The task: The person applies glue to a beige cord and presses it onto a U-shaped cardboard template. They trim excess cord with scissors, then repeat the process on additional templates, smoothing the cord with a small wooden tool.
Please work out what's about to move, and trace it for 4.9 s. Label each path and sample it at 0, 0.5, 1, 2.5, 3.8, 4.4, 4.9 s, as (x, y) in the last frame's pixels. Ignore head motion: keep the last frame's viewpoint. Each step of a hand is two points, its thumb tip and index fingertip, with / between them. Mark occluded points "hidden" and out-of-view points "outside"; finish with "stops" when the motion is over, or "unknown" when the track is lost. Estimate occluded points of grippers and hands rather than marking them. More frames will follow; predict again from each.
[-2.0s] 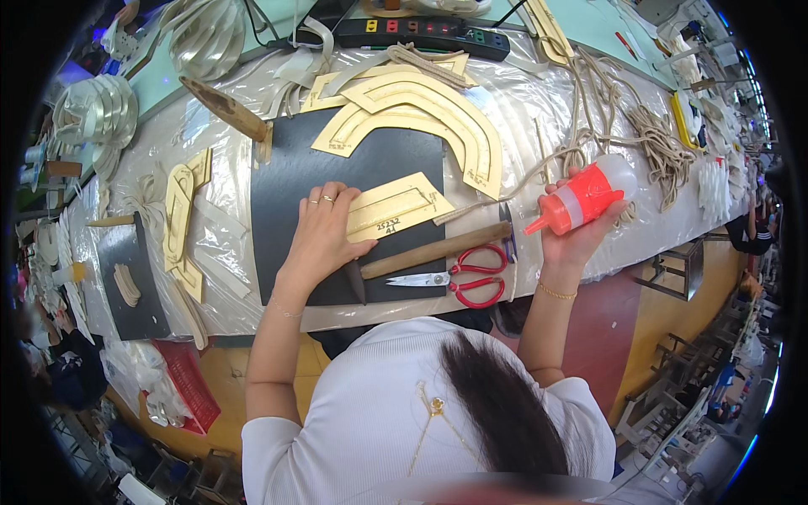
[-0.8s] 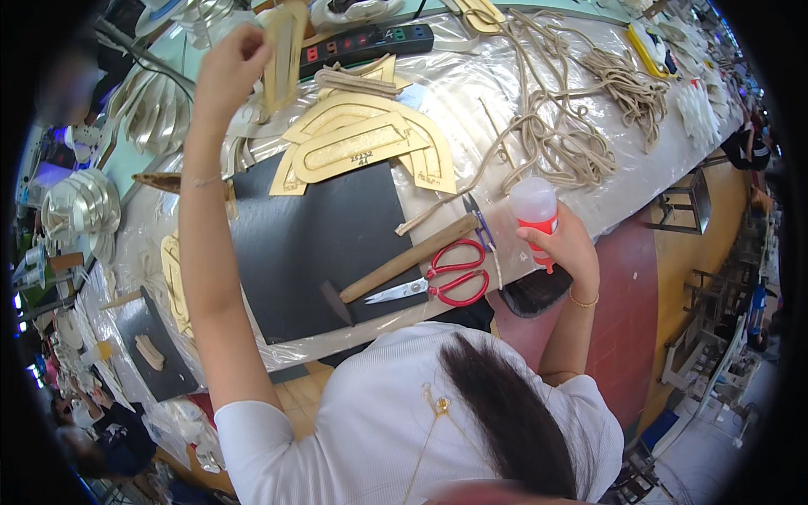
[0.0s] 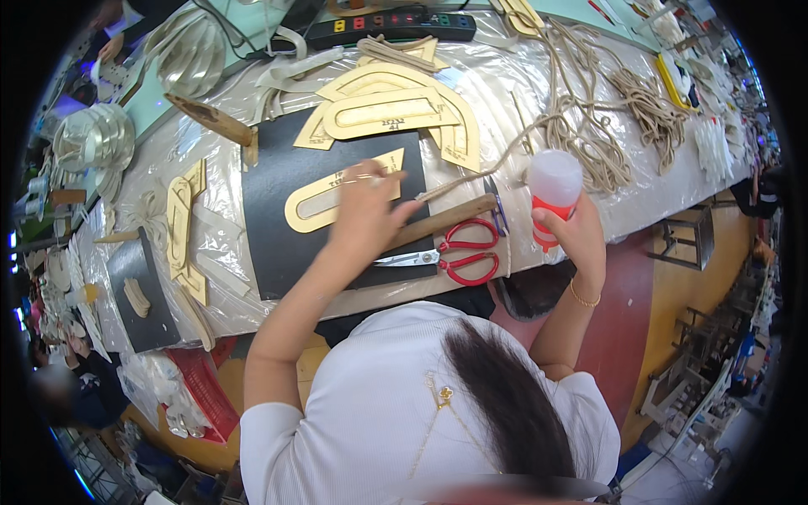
glue bottle with red nozzle: (553, 196) (642, 182) (616, 114) (540, 219) stops
long beige cord: (461, 181) (498, 163) (501, 191) (507, 132) (352, 227) (338, 218) (329, 238)
left hand: (413, 208)/(399, 175) (486, 163)/(479, 162) (496, 202)/(501, 190) (383, 191)/(361, 141) (320, 241)/(321, 258) (327, 252)/(304, 197) (329, 249)/(317, 236)
right hand: (530, 211)/(549, 184) (680, 225)/(633, 142) (656, 154)/(583, 66) (489, 150)/(475, 139) (374, 228)/(346, 209) (347, 218)/(341, 213) (348, 244)/(331, 225)

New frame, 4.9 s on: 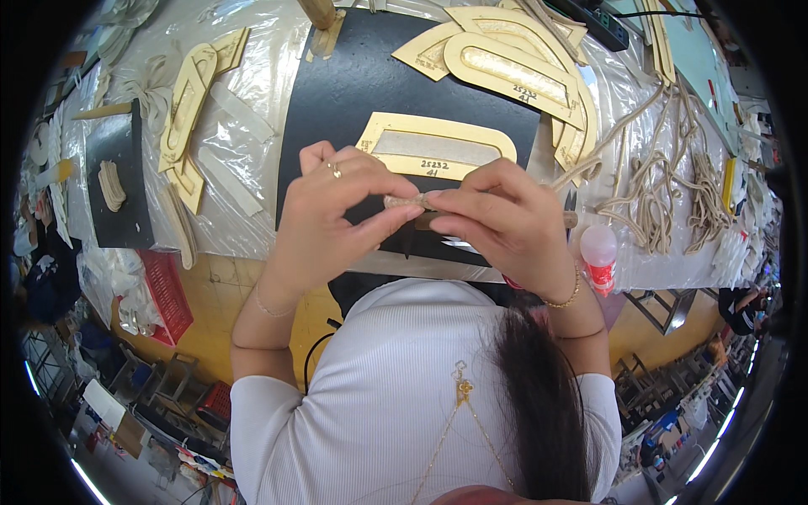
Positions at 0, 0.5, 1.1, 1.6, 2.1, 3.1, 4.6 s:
long beige cord: (417, 201) (418, 150) (415, 150) (415, 151) (414, 151) (448, 153) (475, 161)
left hand: (412, 214)/(403, 193) (376, 176)/(372, 157) (393, 185)/(396, 145) (391, 179)/(394, 140) (385, 175)/(393, 141) (411, 182)/(420, 138) (460, 192)/(481, 154)
right hand: (441, 221)/(435, 192) (423, 157)/(422, 140) (418, 156)/(417, 142) (419, 155)/(420, 145) (423, 155)/(425, 149) (479, 166)/(477, 158) (499, 167)/(502, 161)

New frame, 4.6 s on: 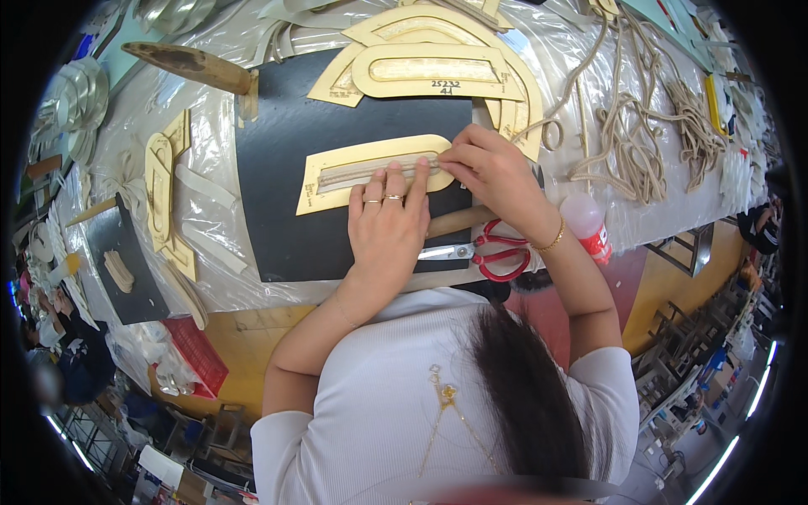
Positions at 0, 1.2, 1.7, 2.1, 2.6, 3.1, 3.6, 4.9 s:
yellow slotted template with pale backing: (377, 173) (364, 193) (390, 256) (410, 252) (403, 249) (365, 220) (364, 163) (359, 164)
long beige cord: (432, 164) (452, 116) (488, 148) (488, 133) (485, 128) (497, 110) (497, 110) (462, 209)
short beige cord piece: hidden hidden hidden hidden hidden (364, 220) (406, 161) (359, 166)
red-handled scissors: (472, 251) (520, 257) (504, 219) (493, 204) (490, 214) (505, 261) (497, 254) (497, 254)
left hand: (420, 201)/(426, 160) (400, 175)/(391, 158) (440, 219)/(433, 196) (452, 217)/(441, 184) (445, 210)/(432, 188) (405, 186)/(395, 182) (415, 139)/(408, 104) (460, 233)/(457, 207)
right hand: (446, 167)/(448, 160) (500, 294)/(516, 252) (481, 283)/(525, 204) (475, 260)/(529, 192) (470, 265)/(514, 211) (513, 269)/(528, 240) (533, 205)/(538, 184) (468, 225)/(470, 210)

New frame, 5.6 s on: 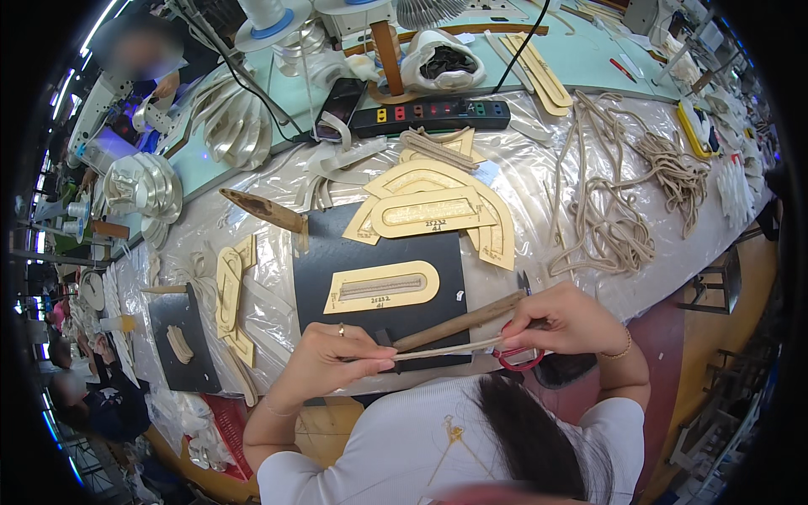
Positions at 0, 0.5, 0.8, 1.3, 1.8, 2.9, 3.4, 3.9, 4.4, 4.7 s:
long beige cord: (448, 350) (450, 338) (444, 328) (443, 318) (442, 357) (482, 305) (532, 270) (412, 310) (392, 334) (372, 339)
left hand: (387, 366)/(392, 352) (369, 352)/(370, 337) (355, 341)/(356, 326) (371, 349)/(361, 309) (415, 369)/(408, 364) (294, 360)/(289, 355) (381, 330)/(385, 328) (398, 329)/(388, 311) (368, 352)/(363, 332) (355, 359)/(346, 337)
right hand: (507, 347)/(509, 337) (533, 333)/(538, 322) (533, 316)/(538, 309) (496, 326)/(501, 319) (469, 362)/(472, 350) (622, 249)/(621, 240) (684, 184)/(684, 173) (438, 313)/(422, 292) (419, 340)/(404, 315) (395, 346)/(385, 329)

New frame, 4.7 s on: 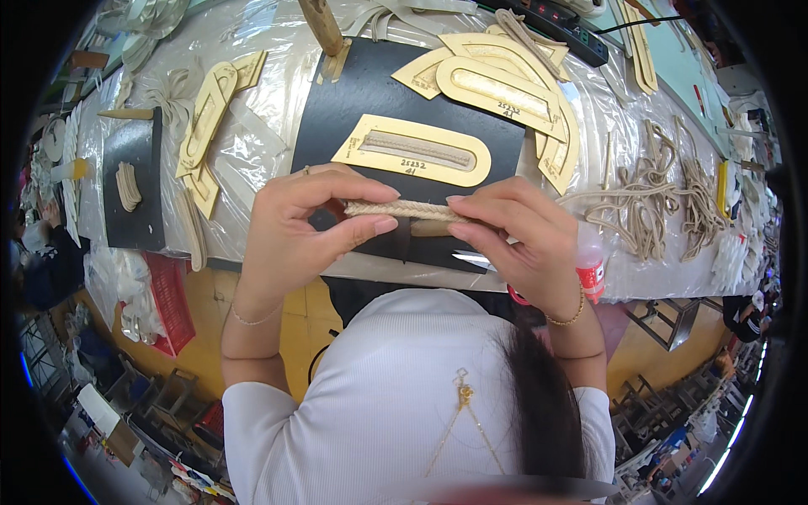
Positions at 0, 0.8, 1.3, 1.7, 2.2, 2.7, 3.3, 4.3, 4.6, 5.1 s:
long beige cord: (417, 210) (416, 188) (397, 151) (397, 152) (405, 142) (404, 145) (402, 147) (435, 147) (440, 146) (457, 141)
left hand: (382, 231)/(383, 196) (369, 197)/(371, 171) (367, 191)/(365, 171) (375, 192)/(370, 167) (387, 185)/(384, 145) (392, 177)/(383, 138) (364, 165)/(388, 140) (410, 181)/(423, 141) (412, 182)/(428, 143) (419, 177)/(446, 136)
right hand: (452, 227)/(452, 200) (435, 204)/(435, 187) (407, 163)/(409, 155) (407, 163)/(411, 156) (419, 147)/(419, 135) (416, 148)/(416, 141) (426, 156)/(413, 145) (477, 161)/(447, 145) (472, 162)/(450, 146) (493, 158)/(467, 137)

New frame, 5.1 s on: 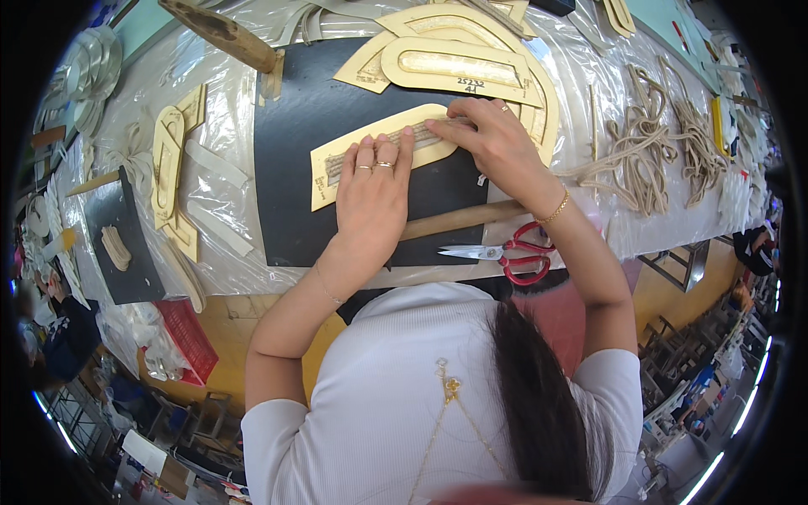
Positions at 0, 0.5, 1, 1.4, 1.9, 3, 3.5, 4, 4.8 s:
yellow slotted template with pale backing: (383, 150) (386, 149) (334, 135) (355, 168) (375, 189) (377, 194) stops
long beige cord: (422, 129) (428, 121) (426, 96) (422, 102) (368, 122) (359, 136) (360, 139) stops
short beige cord piece: (383, 151) (363, 139) (344, 128) (358, 169) (378, 188) (380, 193) stops
wooden-handled hammer: (458, 218) (458, 218) (461, 215) (494, 188) (481, 188) stops
left hand: (389, 175)/(408, 127) (400, 170)/(410, 124) (354, 148)/(340, 109) (353, 166)/(338, 138) (359, 197)/(365, 158) (363, 212)/(358, 168) stops
right hand: (464, 138)/(430, 123) (458, 133)/(427, 114) (407, 236)/(394, 209) (439, 201)/(437, 177) (370, 119)/(368, 107) (366, 135)/(365, 125) (360, 137)/(366, 129) (373, 144)/(365, 136) (382, 163)/(360, 144)

